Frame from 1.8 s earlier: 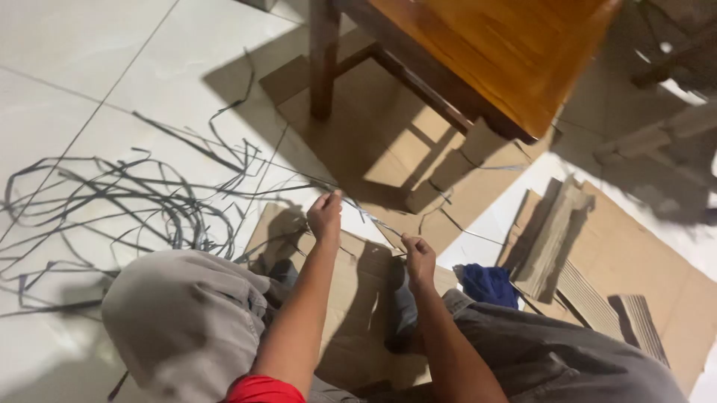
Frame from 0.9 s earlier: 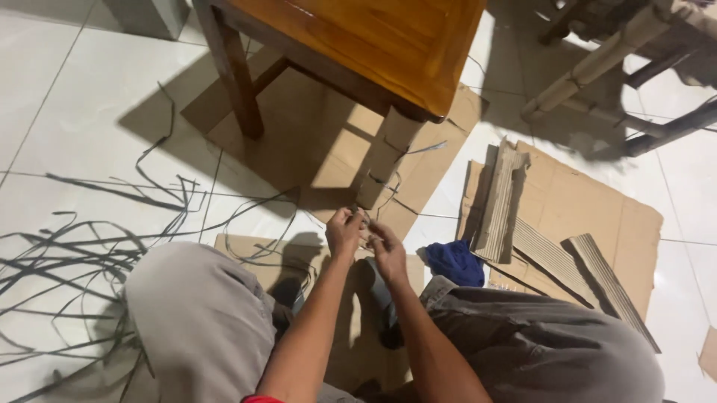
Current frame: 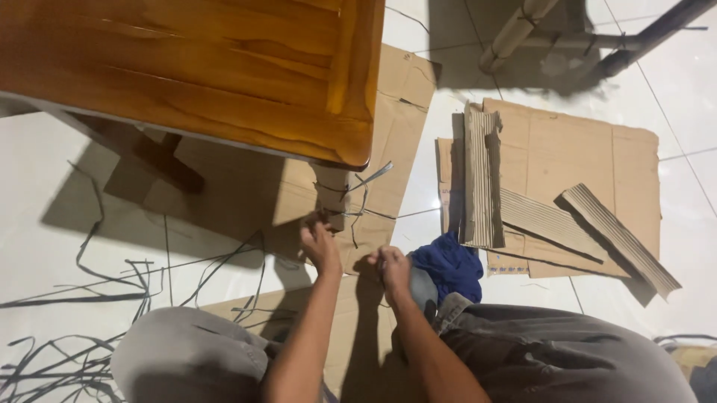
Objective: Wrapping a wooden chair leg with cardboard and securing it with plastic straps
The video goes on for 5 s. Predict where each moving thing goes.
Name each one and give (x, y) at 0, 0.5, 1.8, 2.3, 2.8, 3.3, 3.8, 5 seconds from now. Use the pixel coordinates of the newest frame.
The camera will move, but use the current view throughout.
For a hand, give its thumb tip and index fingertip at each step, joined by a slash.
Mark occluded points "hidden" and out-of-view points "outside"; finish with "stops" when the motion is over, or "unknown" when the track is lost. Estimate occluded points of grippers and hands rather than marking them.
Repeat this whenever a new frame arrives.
gray plastic strap: (370, 260) (350, 218) (350, 236) (346, 228) (335, 248) (342, 253) (343, 246) (348, 236)
left hand: (319, 221)/(322, 221) (306, 195)/(320, 194) (324, 219)/(329, 210) (310, 238)/(310, 239) (332, 240)/(333, 238) (341, 241)/(337, 239) (338, 248)/(335, 240) (340, 237)/(342, 234)
right hand: (385, 248)/(380, 250) (362, 214)/(362, 222) (370, 221)/(371, 223) (359, 232)/(360, 231) (339, 253)/(337, 251) (342, 262)/(339, 259) (343, 252)/(340, 244) (350, 242)/(351, 244)

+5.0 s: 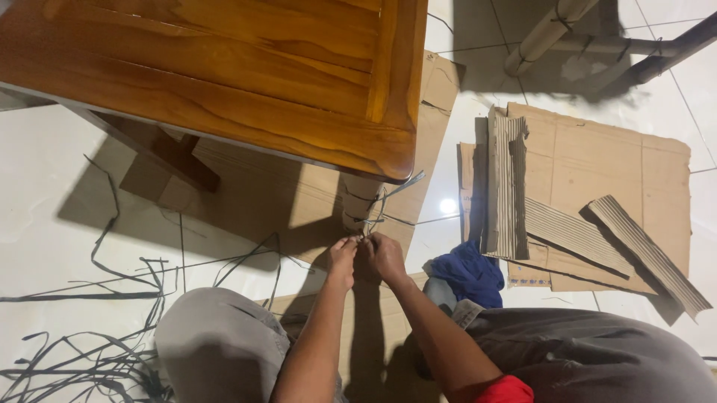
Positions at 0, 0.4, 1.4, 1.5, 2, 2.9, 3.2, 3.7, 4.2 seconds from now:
left hand: (356, 236)/(358, 233) (358, 239)/(359, 235) (344, 242)/(346, 243) (346, 242)/(348, 242) (354, 245)/(357, 240) (352, 243)/(357, 241) (350, 243)/(356, 241) (350, 245)/(360, 243) (366, 246)/(366, 242)
right hand: (366, 241)/(367, 243) (364, 242)/(363, 237) (383, 224)/(385, 221) (384, 226)/(385, 223) (375, 234)/(375, 229) (378, 225)/(376, 221) (377, 225)/(374, 220) (382, 233)/(374, 229) (363, 250)/(362, 252)

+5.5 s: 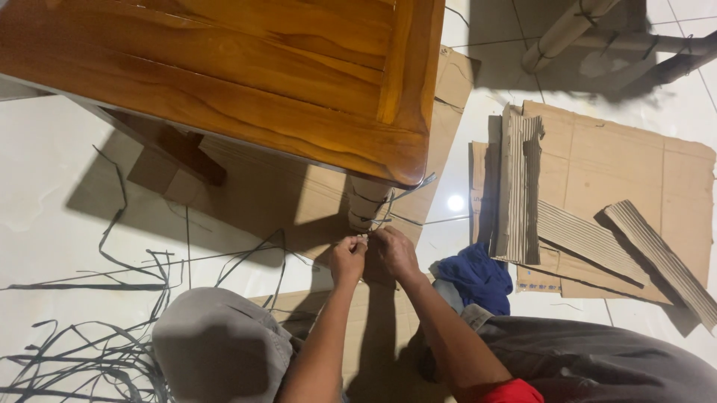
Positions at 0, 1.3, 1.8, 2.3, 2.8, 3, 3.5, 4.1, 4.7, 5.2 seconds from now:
left hand: (363, 245)/(364, 242) (367, 229)/(350, 234) (365, 229)/(351, 234) (365, 236)/(362, 234) (364, 237)/(363, 237) (362, 236)/(359, 239) (357, 232)/(354, 233) (369, 234)/(363, 235) (369, 235)/(367, 237) (345, 223)/(333, 224)
right hand: (376, 247)/(373, 238) (372, 238)/(373, 232) (372, 249)/(370, 240) (372, 241)/(371, 235) (370, 238)/(371, 237) (369, 237)/(370, 237) (376, 237)/(377, 237) (375, 243)/(376, 245) (370, 249)/(373, 251) (375, 257)/(377, 260)

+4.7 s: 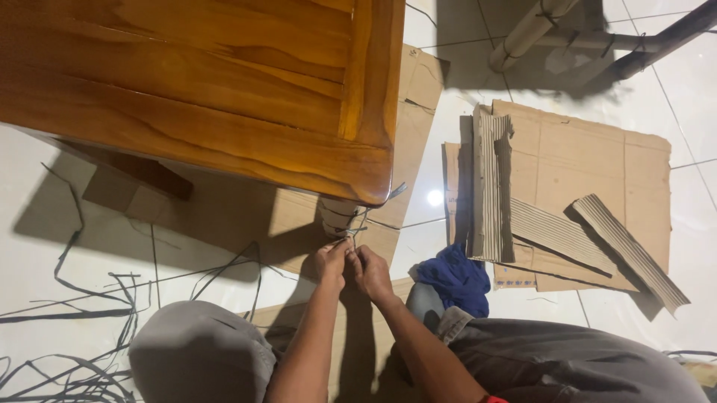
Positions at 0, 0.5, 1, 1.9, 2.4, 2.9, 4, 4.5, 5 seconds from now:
wooden chair: (218, 90) (218, 90) (218, 90) (125, 57) (146, 70) (167, 71) (178, 26) (145, 33) (155, 46)
gray plastic strap: (348, 241) (339, 249) (323, 281) (278, 322) (244, 325) (239, 318) (208, 279) (176, 294) (150, 314)
large flat cardboard sheet: (286, 210) (286, 210) (286, 210) (286, 210) (284, 224) (295, 231) (302, 197) (276, 208) (273, 236)
left hand: (350, 242)/(347, 244) (324, 231)/(313, 232) (177, 164)/(146, 171) (177, 131)/(142, 120) (78, 135)/(97, 132) (63, 132)/(75, 164) (129, 179)/(81, 185) (59, 183)/(38, 150) (39, 188)/outside
right hand: (350, 258)/(353, 259) (356, 265)/(358, 267) (416, 130)/(402, 136) (318, 41)/(336, 81) (294, 84)/(309, 120) (279, 110)/(312, 126) outside outside (400, 32)/(418, 24)

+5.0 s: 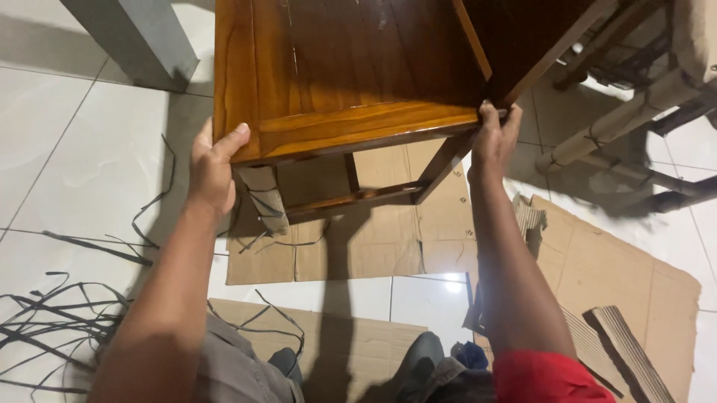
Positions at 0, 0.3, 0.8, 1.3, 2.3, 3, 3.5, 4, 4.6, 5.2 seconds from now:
wooden chair: (364, 73) (373, 79) (361, 89) (362, 89) (362, 106) stops
gray plastic strap: (260, 235) (250, 241) (245, 245) (244, 238) (248, 233) hidden hidden hidden hidden hidden
corrugated cardboard strip: (486, 245) (486, 245) (486, 245) (486, 245) (486, 245) (486, 245) (487, 316) (483, 315) (415, 284) (369, 270)
large flat cardboard sheet: (353, 213) (350, 223) (345, 232) (339, 237) (346, 236) stops
left hand: (254, 128)/(231, 103) (231, 124)/(223, 107) (222, 140)/(212, 123) (204, 121)/(189, 111) (354, 260)/(349, 242) (368, 327)/(370, 315) (383, 323)/(386, 312) (385, 320)/(388, 310) (402, 278)/(405, 295) (362, 265)/(353, 270)
right hand: (481, 104)/(493, 103) (489, 130)/(503, 130) (490, 138)/(504, 133) (480, 154)/(498, 150) (391, 265)/(391, 260) (410, 297)/(409, 296) (488, 323)/(511, 327) (478, 338)/(494, 334) (403, 290)/(402, 286) (387, 295)/(404, 259)

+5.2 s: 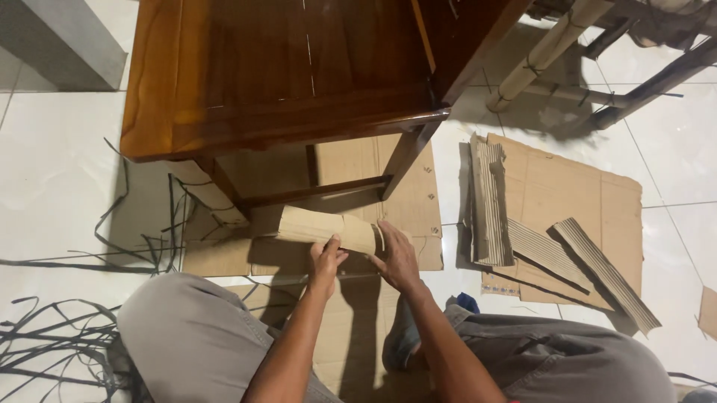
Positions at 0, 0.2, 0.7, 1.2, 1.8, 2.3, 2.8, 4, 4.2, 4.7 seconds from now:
corrugated cardboard strip: (336, 232) (330, 229) (318, 207) (324, 192) (326, 195) (324, 200) (324, 197) (318, 212) (306, 224) (315, 224)
left hand: (339, 235)/(332, 242) (334, 234)/(332, 241) (304, 225)/(297, 229) (314, 222)/(302, 187) (299, 205)/(303, 200) (294, 211)/(294, 193) (306, 211)/(309, 198) (308, 228)/(295, 201) (298, 254)/(281, 233) (306, 292)/(294, 281)
right hand: (367, 258)/(377, 221) (369, 258)/(376, 217) (351, 223)/(342, 191) (354, 202)/(348, 185) (348, 193)/(348, 191) (346, 196)/(350, 199) (344, 195)/(348, 195) (334, 220)/(325, 189) (318, 241)/(308, 223) (350, 259)/(347, 250)

